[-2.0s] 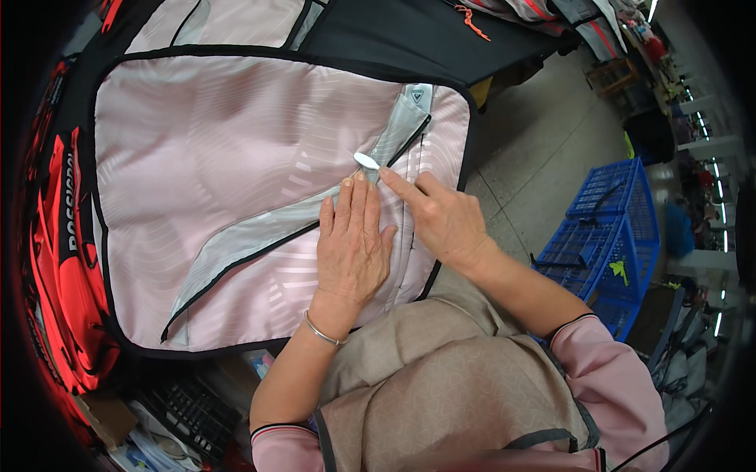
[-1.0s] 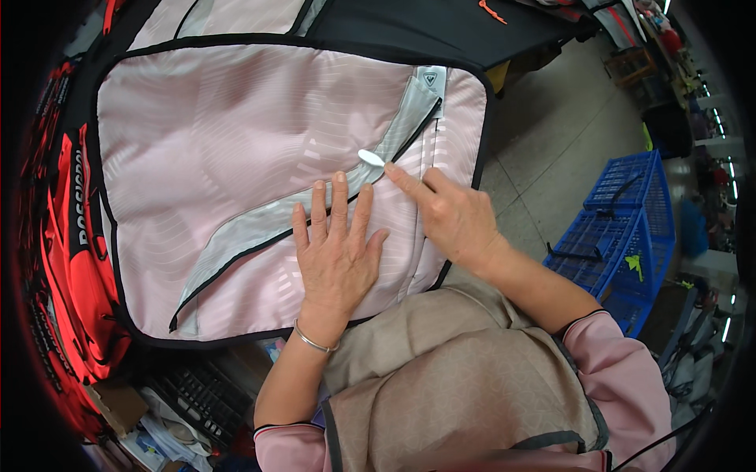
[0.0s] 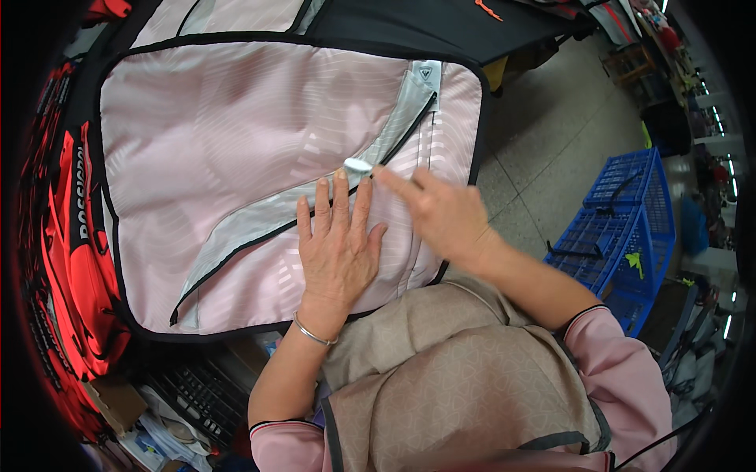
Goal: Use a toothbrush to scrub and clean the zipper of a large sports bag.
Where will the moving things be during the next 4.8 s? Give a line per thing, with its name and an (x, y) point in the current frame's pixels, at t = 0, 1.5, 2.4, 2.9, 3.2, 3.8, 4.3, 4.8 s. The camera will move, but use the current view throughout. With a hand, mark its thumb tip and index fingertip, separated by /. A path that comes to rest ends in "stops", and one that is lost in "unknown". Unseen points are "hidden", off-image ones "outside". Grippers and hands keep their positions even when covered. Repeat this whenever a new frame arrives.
white and green toothbrush: (367, 169) (343, 167) (416, 88) (434, 67) (399, 96) (400, 88) (401, 94) (390, 105)
left hand: (378, 227)/(365, 180) (331, 240)/(297, 189) (327, 239)/(294, 191) (422, 180)/(398, 137) (420, 180)/(400, 140) (415, 181)/(400, 142) (415, 184)/(399, 143) (394, 198)/(381, 153)
right hand: (414, 195)/(379, 170) (393, 161)/(361, 149) (449, 80)/(435, 71) (466, 54)/(462, 48) (426, 84)/(436, 79) (427, 74)/(428, 69) (426, 82)/(426, 79) (416, 90)/(419, 88)

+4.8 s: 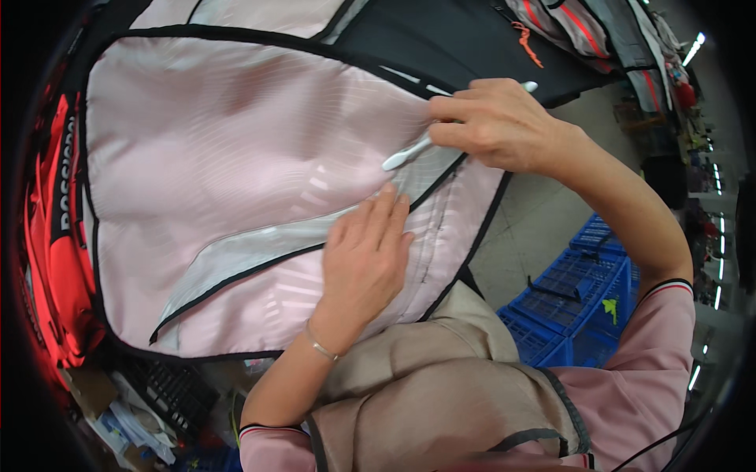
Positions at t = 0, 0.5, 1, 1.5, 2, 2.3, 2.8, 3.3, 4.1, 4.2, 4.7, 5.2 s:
white and green toothbrush: (419, 145) (356, 193) (369, 193) (312, 203) (346, 199) (362, 198) (293, 215) (255, 217) (224, 236) (224, 232) (216, 248) (206, 225)
left hand: (401, 239)/(397, 192) (304, 261)/(302, 217) (301, 264)/(301, 232) (302, 261)/(302, 231) (305, 262)/(308, 234) (304, 266)/(304, 236) (266, 271)/(250, 240) (264, 268)/(258, 244) (256, 285)/(232, 260) (255, 287)/(233, 262) (258, 286)/(238, 261) (229, 313)/(200, 294)
right hand: (451, 135)/(455, 134) (388, 199)/(385, 191) (398, 204)/(399, 199) (344, 213)/(342, 207) (375, 209)/(376, 205) (394, 210)/(393, 204) (326, 229)/(328, 223) (288, 223)/(285, 219) (251, 230)/(247, 226) (253, 225)/(247, 221) (240, 245)/(234, 237) (224, 215)/(220, 209)

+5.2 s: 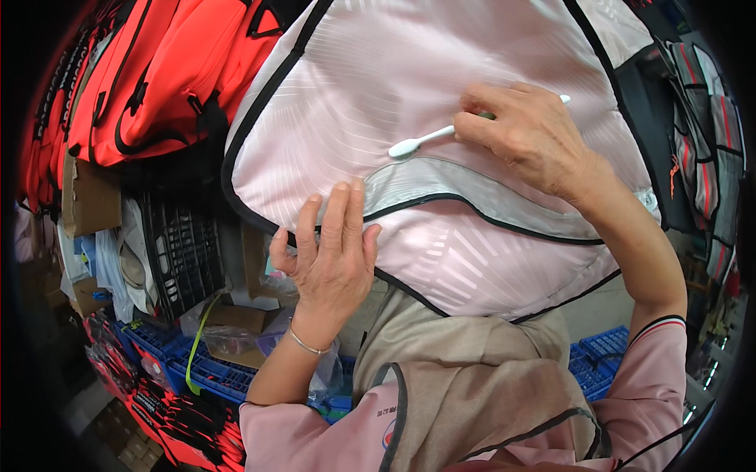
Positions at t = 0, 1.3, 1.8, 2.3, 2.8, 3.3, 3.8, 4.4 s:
white and green toothbrush: (442, 133) (382, 168) (339, 216) (396, 156) (355, 191) (505, 156) (460, 167) (491, 177)
left hand: (367, 225)/(353, 187) (352, 239)/(336, 206) (359, 240)/(344, 204) (346, 226)/(335, 201) (352, 227)/(328, 194) (299, 243)/(237, 241) (434, 223)/(428, 181) (417, 213)/(429, 187)
right hand: (472, 141)/(472, 132) (414, 163)/(416, 156) (371, 211)/(375, 204) (427, 158)/(428, 151) (387, 187)/(384, 180) (536, 170)/(535, 164) (490, 186)/(486, 178) (513, 198)/(518, 196)

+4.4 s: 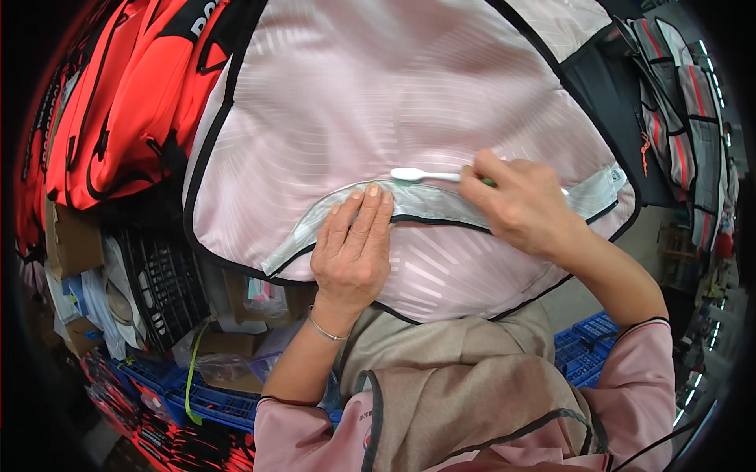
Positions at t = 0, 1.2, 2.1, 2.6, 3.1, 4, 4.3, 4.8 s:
white and green toothbrush: (449, 177) (533, 191) (435, 236) (429, 110) (431, 96) stops
left hand: (380, 221)/(388, 194) (389, 226)/(387, 220) (384, 232)/(408, 199) (380, 232)/(415, 189) (375, 234)/(411, 196) (377, 236)/(407, 200) (377, 236)/(410, 201) (382, 235)/(415, 192)
right hand: (474, 196)/(479, 193) (548, 211)/(554, 197) (452, 220)/(430, 191) (426, 150)/(451, 128) (429, 147)/(444, 136) (434, 143)/(443, 134) (433, 144)/(439, 130) (431, 146)/(444, 138)

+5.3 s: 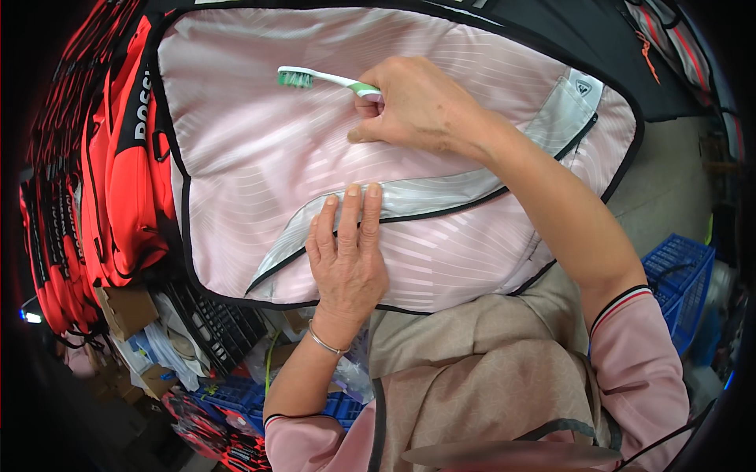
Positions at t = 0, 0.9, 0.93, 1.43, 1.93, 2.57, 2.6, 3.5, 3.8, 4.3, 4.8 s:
white and green toothbrush: (344, 81) (331, 82) (330, 81) (328, 81) (330, 82) (402, 108) (403, 107) (407, 113) (409, 100) (410, 109) (344, 124)
left hand: (357, 236)/(371, 188) (361, 236)/(385, 196) (362, 235)/(386, 195) (377, 228)/(396, 183) (372, 230)/(395, 188) (387, 228)/(414, 179) (392, 227)/(420, 177) (403, 225)/(432, 181) (421, 218)/(445, 180) (427, 218)/(450, 179) (406, 238)/(419, 205)
right hand: (363, 133)/(386, 118) (358, 132)/(377, 116) (358, 132)/(377, 116) (357, 131)/(373, 117) (359, 131)/(371, 116) (437, 146)/(433, 109) (436, 148)/(436, 109) (455, 145)/(425, 111) (455, 133)/(429, 111) (443, 149)/(429, 111) (371, 175)/(380, 131)

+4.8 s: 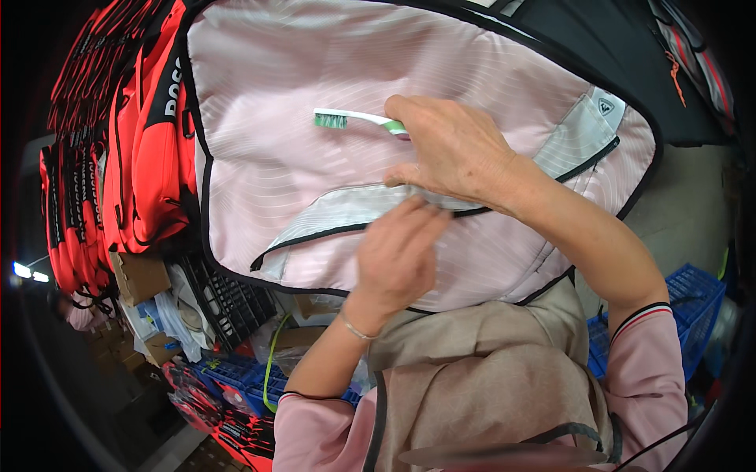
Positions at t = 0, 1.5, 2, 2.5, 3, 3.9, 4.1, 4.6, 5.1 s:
white and green toothbrush: (373, 118) (371, 87) (367, 81) (366, 81) (372, 81) (383, 76) (382, 76) (387, 73) (387, 73)
left hand: (423, 236)/(439, 205) (375, 228)/(382, 178) (368, 228)/(385, 178) (372, 228)/(387, 183) (375, 234)/(389, 185) (386, 239)/(380, 192) (389, 239)/(379, 194) (391, 241)/(380, 199) (385, 248)/(368, 202)
right hand: (395, 171)/(407, 128) (379, 136)/(426, 121) (378, 128)/(424, 123) (378, 127)/(422, 127) (380, 128)/(425, 122) (387, 123)/(427, 119) stops

